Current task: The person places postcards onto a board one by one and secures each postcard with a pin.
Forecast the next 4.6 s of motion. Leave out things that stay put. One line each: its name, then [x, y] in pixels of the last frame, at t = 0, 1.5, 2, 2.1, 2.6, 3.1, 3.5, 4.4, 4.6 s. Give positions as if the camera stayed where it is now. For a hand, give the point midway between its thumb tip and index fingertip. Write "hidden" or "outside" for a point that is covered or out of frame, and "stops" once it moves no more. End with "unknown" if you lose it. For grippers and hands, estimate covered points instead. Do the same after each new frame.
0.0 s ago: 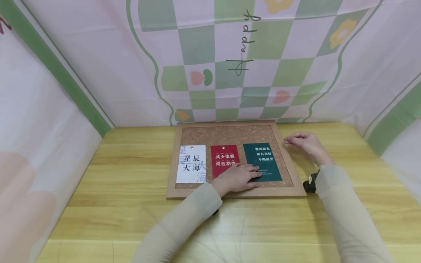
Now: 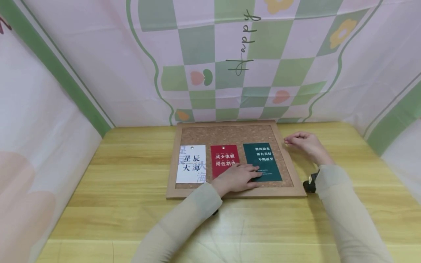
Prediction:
small metal pushpin: [285, 141] [288, 138] [282, 134] [280, 134] [271, 134] [262, 135] [258, 137] [254, 144] [254, 144]
right hand: [295, 138] [297, 136] [290, 134] [289, 134] [281, 132] [272, 134] [267, 136] [263, 140] [263, 141]

